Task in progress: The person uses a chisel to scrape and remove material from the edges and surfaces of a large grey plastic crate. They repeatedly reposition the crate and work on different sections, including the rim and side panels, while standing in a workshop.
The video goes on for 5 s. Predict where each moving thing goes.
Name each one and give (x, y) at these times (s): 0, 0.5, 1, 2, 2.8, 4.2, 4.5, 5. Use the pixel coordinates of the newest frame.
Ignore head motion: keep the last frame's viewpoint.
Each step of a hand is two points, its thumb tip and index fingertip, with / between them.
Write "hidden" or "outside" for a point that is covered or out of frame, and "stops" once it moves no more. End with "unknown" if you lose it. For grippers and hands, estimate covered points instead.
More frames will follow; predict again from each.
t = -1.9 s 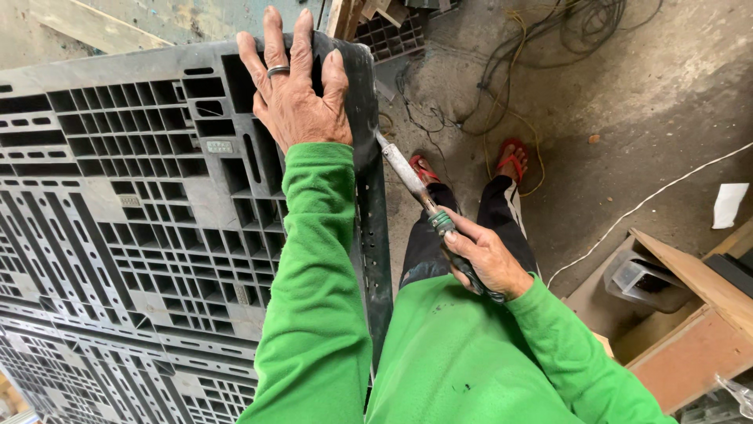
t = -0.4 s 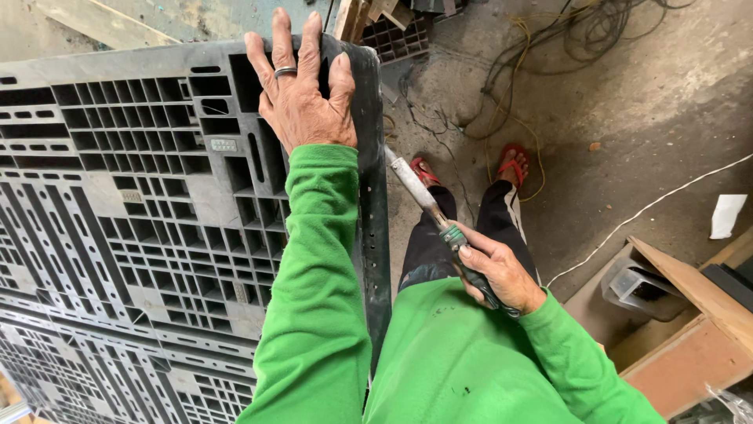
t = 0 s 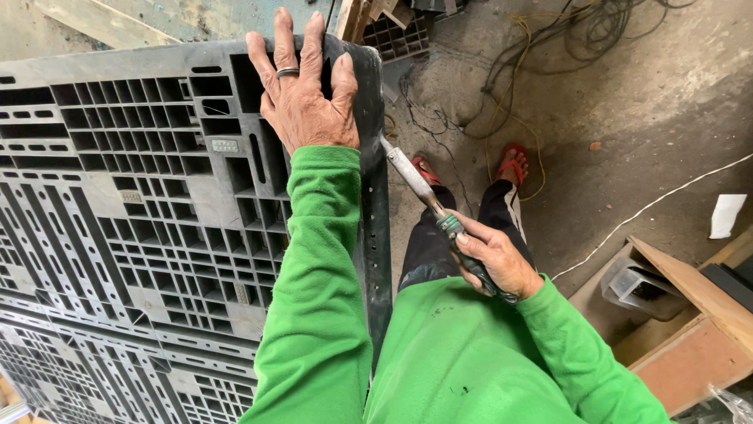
chisel-like metal tool with green and black handle: (439, 212) (434, 206) (433, 204) (430, 214) (443, 183) (434, 208) (435, 216) (433, 194)
left hand: (347, 60)/(319, 21) (344, 60)/(316, 20) (343, 57)/(313, 16) (334, 57)/(303, 13) (336, 56)/(306, 15) (334, 54)/(304, 12) stops
right hand: (460, 239)/(441, 213) (454, 232)/(436, 205) (453, 231)/(433, 204) (454, 235)/(434, 209) (457, 215)/(445, 186) (450, 235)/(436, 209) (453, 243)/(438, 215) (444, 222)/(435, 191)

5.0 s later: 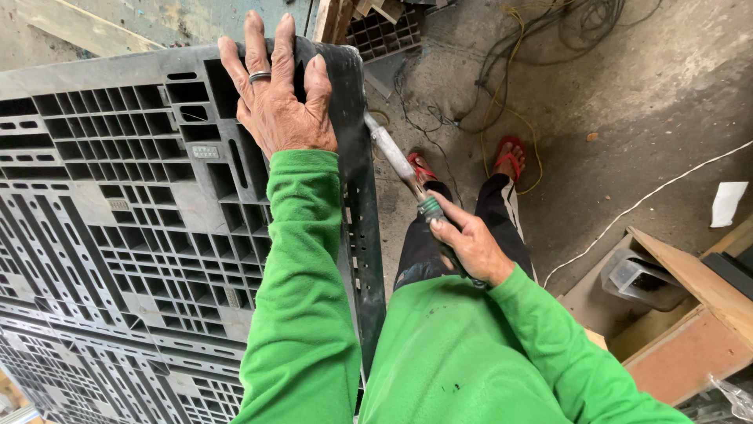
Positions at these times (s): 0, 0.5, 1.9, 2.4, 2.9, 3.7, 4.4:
chisel-like metal tool with green and black handle: (422, 197) (431, 215) outside outside outside (345, 211) (339, 255)
left hand: (319, 60)/(290, 21) (318, 61)/(287, 22) (304, 41)/outside (313, 62)/(268, 17) (283, 140)/(253, 134) (286, 295)/(252, 297) (278, 274)/(223, 274)
right hand: (434, 224)/(425, 194) (446, 244)/(435, 212) (468, 2)/outside outside outside (367, 234)/(360, 196) (348, 297)/(361, 248)

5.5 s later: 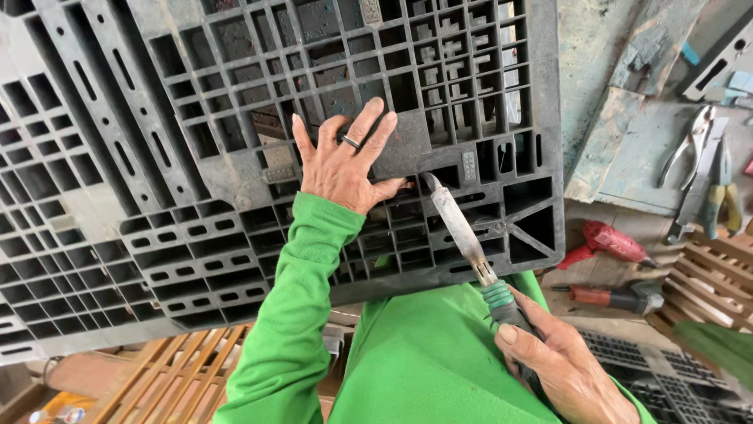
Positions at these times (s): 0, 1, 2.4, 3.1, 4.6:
chisel-like metal tool with green and black handle: (488, 280) (467, 287) (495, 255) (497, 241) (538, 238)
left hand: (403, 187)/(393, 117) (398, 185)/(388, 118) (389, 182)/(367, 109) (389, 176)/(364, 105) (395, 176)/(356, 112)
right hand: (507, 330)/(508, 307) (474, 337)/(478, 309) (515, 320)/(517, 258) (527, 306)/(526, 241) (563, 288)/(559, 235)

